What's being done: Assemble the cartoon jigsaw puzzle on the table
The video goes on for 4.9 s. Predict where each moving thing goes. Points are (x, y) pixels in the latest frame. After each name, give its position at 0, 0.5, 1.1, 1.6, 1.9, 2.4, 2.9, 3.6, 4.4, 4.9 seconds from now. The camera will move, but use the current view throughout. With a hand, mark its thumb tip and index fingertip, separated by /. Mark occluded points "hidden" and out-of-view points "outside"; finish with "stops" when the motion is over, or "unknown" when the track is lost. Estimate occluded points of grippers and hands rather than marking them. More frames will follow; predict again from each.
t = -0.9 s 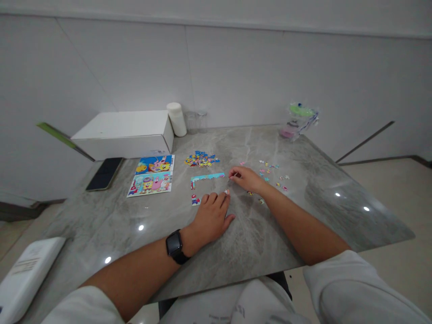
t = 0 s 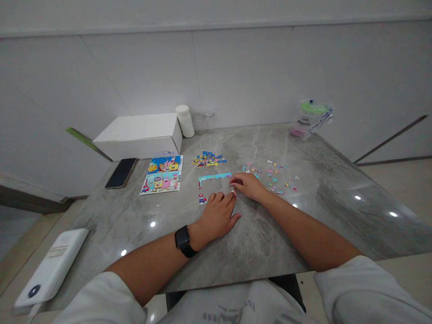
small pastel jigsaw piece: (232, 186) (233, 188) (233, 183) (244, 167) (268, 149) (300, 165) (289, 174) (281, 169) (232, 174) (231, 178)
left hand: (241, 216)/(237, 198) (240, 216)/(237, 198) (240, 215)/(238, 197) (248, 239)/(256, 236) (245, 235)/(254, 234) (246, 231)/(253, 231) (245, 228)/(253, 229) (242, 216)/(242, 204) (240, 212)/(238, 194) (240, 212)/(237, 195)
right hand: (233, 185)/(230, 185) (233, 186)/(230, 187) (235, 182)/(232, 182) (244, 171)/(238, 164) (269, 151)/(264, 148) (300, 165)/(297, 165) (292, 178)/(287, 176) (283, 171)/(280, 171) (233, 174)/(232, 174) (233, 179)/(232, 180)

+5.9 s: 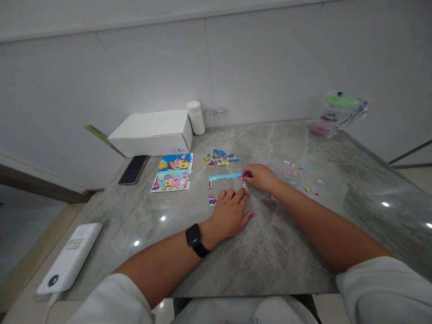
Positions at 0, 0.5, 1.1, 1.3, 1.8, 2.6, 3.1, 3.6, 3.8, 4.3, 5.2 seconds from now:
left hand: (254, 214)/(250, 194) (254, 214)/(251, 195) (254, 215)/(250, 197) (255, 215)/(250, 197) (234, 181)/(240, 175) (236, 183)/(243, 182) (237, 185)/(243, 182) (238, 185)/(244, 180) (238, 183)/(242, 176) (216, 178)/(221, 170) (205, 186)/(206, 183)
right hand: (244, 179)/(243, 179) (245, 180)/(246, 181) (247, 182)/(246, 183) (250, 185)/(247, 185) (250, 191)/(246, 186) (248, 189)/(244, 184) (250, 192)/(244, 183) (249, 192)/(243, 183) (250, 192)/(243, 184) (252, 189)/(245, 180) (328, 168)/(326, 169)

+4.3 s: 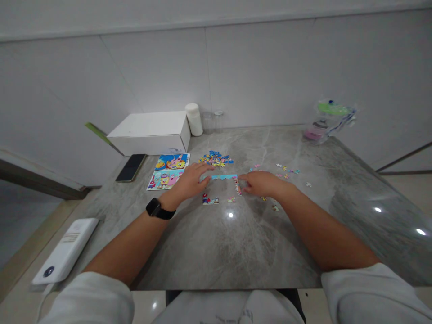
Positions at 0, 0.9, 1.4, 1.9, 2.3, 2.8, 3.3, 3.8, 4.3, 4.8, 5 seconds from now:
small whitish jigsaw piece: (309, 184) (309, 184) (309, 184) (310, 186) (281, 174) (240, 189) (235, 194) (234, 196) (234, 194) (240, 192) (240, 193)
left hand: (210, 178)/(215, 170) (199, 186)/(201, 182) (199, 185)/(201, 182) (201, 187)/(204, 184) (205, 194)/(210, 191) (231, 218)/(233, 205) (230, 215)/(231, 203) (231, 215)/(231, 203) (231, 213)/(233, 199) (233, 211)/(234, 199) (234, 209)/(234, 199)
right hand: (244, 189)/(238, 181) (317, 172)/(315, 172) (313, 187)/(304, 181) (309, 188)/(310, 187) (279, 177)/(281, 174) (240, 189)/(239, 188) (236, 194)/(234, 194) (235, 193)/(234, 195) (235, 194)/(233, 192) (245, 191)/(242, 190) (242, 195)/(239, 193)

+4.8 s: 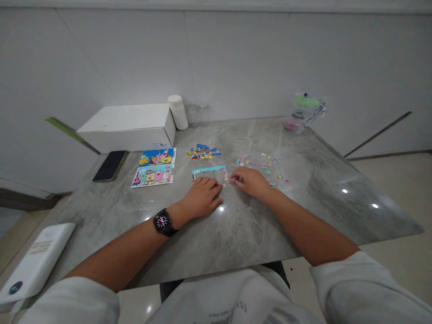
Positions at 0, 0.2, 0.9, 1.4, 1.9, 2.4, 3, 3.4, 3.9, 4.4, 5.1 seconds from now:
left hand: (223, 200)/(223, 189) (224, 198)/(223, 189) (223, 200)/(222, 189) (222, 199)/(221, 190) (222, 199)/(221, 190) (221, 199)/(222, 188) (222, 198)/(222, 188) (224, 197)/(224, 187) (224, 198)/(224, 188) (224, 199)/(224, 188) (215, 189)/(218, 180)
right hand: (234, 181)/(231, 180) (231, 185)/(228, 184) (227, 185)/(226, 186) (225, 187)/(224, 184) (225, 187)/(223, 185) (225, 185)/(222, 184) (225, 186)/(223, 184) (228, 185)/(225, 183) (230, 185)/(226, 185) (230, 182)/(228, 181) (230, 181)/(228, 180)

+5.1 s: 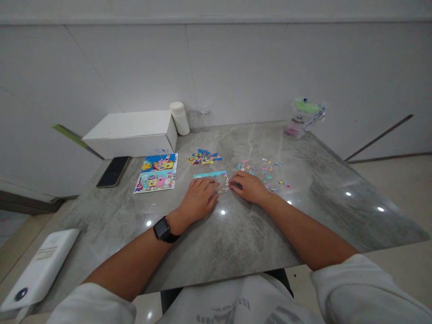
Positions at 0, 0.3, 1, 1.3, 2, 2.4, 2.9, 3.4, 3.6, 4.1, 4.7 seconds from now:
left hand: (216, 194)/(219, 186) (196, 185)/(199, 181) (199, 198)/(202, 197) (191, 194)/(191, 192) (195, 197)/(196, 191) (195, 195)/(194, 190) (195, 196)/(197, 188) stops
right hand: (231, 187)/(229, 186) (232, 187)/(229, 185) (230, 187)/(227, 187) (229, 187)/(227, 187) (202, 197)/(201, 193) stops

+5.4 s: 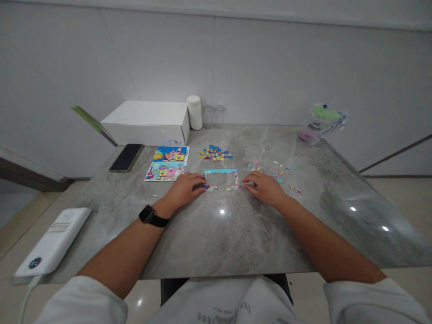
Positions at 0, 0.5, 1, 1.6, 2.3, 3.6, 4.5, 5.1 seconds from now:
left hand: (205, 190)/(208, 185) (204, 183)/(204, 176) (206, 186)/(206, 179) (206, 185)/(207, 179) (205, 186)/(206, 180) (200, 177)/(200, 178) stops
right hand: (246, 185)/(242, 184) (243, 182)/(239, 178) (237, 186)/(233, 181) (237, 186)/(233, 179) (238, 187)/(233, 180) (305, 156)/(301, 154) (285, 171)/(276, 170) (306, 174)/(295, 168)

